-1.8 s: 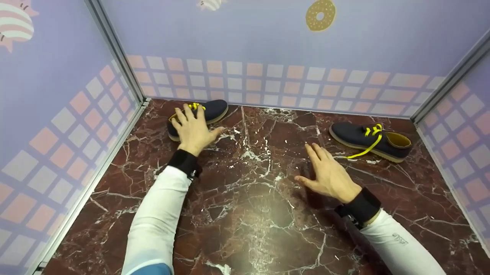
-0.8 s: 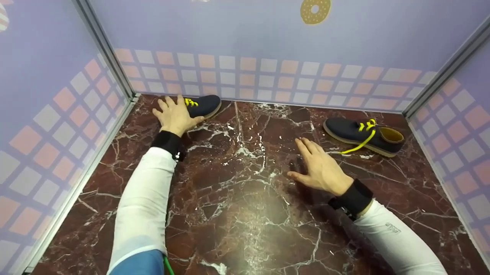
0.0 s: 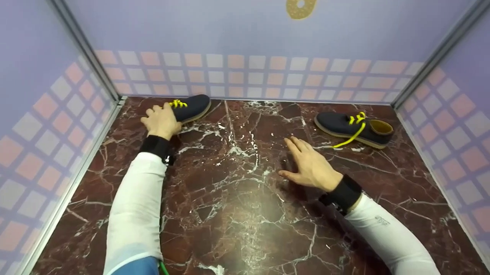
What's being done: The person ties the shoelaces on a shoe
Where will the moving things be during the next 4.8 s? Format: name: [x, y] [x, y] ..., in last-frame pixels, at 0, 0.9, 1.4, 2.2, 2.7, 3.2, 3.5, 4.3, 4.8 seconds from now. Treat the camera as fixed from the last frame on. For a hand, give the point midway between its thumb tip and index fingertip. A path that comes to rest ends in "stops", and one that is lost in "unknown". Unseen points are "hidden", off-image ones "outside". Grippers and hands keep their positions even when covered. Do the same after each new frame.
navy shoe with yellow laces: [182, 112] [182, 114] [184, 116] [186, 117] [193, 120] [211, 125] [216, 129] [230, 138] [240, 143]
yellow shoelace: [178, 104] [180, 104] [182, 105] [184, 107] [190, 110] [209, 114] [214, 117] [229, 126] [239, 132]
left hand: [172, 112] [174, 115] [177, 115] [181, 117] [188, 120] [207, 124] [213, 127] [230, 138] [242, 145]
right hand: [280, 153] [263, 150] [255, 146] [246, 146] [242, 145] [242, 144] [240, 144] [242, 140] [247, 142]

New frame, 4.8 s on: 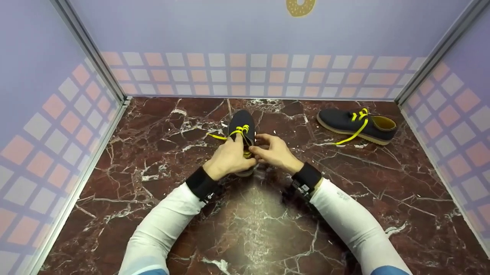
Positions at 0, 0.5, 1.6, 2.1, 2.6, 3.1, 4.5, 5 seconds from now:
navy shoe with yellow laces: [242, 141] [250, 149] [261, 175] stops
yellow shoelace: [241, 130] [248, 140] [262, 161] [264, 162] [264, 162] [266, 151] [265, 138] [263, 143]
left hand: [244, 143] [254, 155] [263, 179] [262, 166] [259, 164] [261, 154] [268, 147] [258, 145]
right hand: [250, 140] [256, 146] [265, 168] [263, 166] [265, 161] [266, 151] [258, 131] [266, 135]

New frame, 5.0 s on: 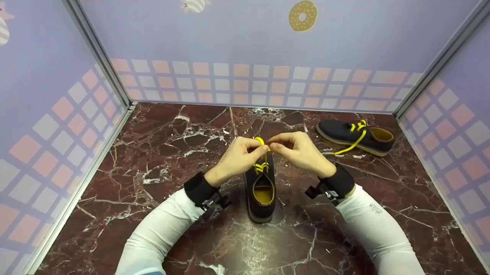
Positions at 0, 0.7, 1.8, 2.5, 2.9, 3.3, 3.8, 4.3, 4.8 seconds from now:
yellow shoelace: [263, 149] [265, 151] [262, 151] [264, 149] [264, 149] [263, 149] [261, 154] [261, 159] [261, 164]
left hand: [259, 151] [261, 150] [262, 147] [264, 145] [263, 142] [256, 145] [250, 148] [244, 152] [239, 156]
right hand: [266, 142] [269, 154] [258, 151] [262, 146] [268, 138] [272, 138] [278, 141] [287, 143] [294, 148]

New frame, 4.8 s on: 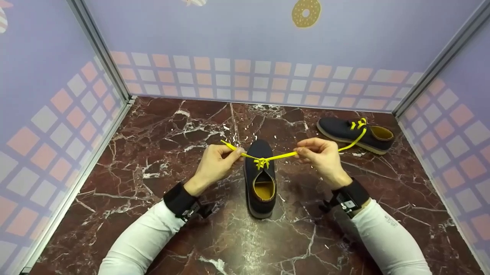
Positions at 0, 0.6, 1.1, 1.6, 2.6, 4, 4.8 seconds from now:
left hand: [240, 151] [230, 157] [226, 161] [244, 156] [255, 169] [255, 168] [261, 158]
right hand: [295, 145] [304, 151] [305, 157] [296, 145] [271, 165] [274, 169] [274, 170]

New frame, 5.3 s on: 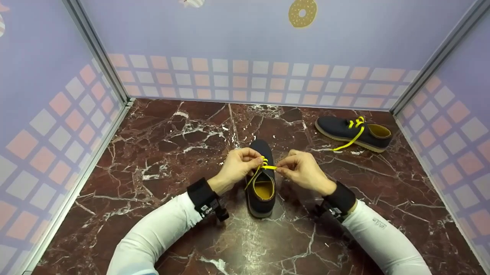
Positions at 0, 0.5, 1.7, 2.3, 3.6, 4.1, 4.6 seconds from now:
yellow shoelace: [264, 166] [265, 166] [263, 155] [255, 160] [261, 165] stops
right hand: [274, 167] [274, 163] [264, 139] [242, 139] [261, 156] stops

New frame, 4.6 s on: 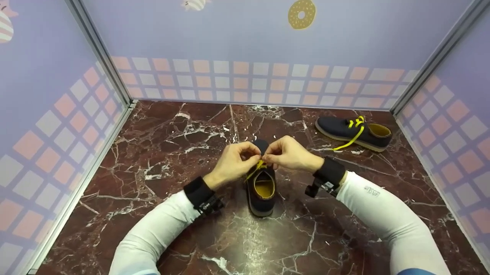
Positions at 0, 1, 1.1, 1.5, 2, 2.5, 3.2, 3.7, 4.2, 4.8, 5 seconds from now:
left hand: [257, 154] [241, 162] [243, 161] [244, 161] [248, 172] [266, 176] [275, 182] [257, 155] stops
right hand: [262, 157] [261, 157] [262, 158] [260, 157] [260, 157] [261, 158] [261, 157] [264, 157] [261, 157] [265, 168] [265, 167]

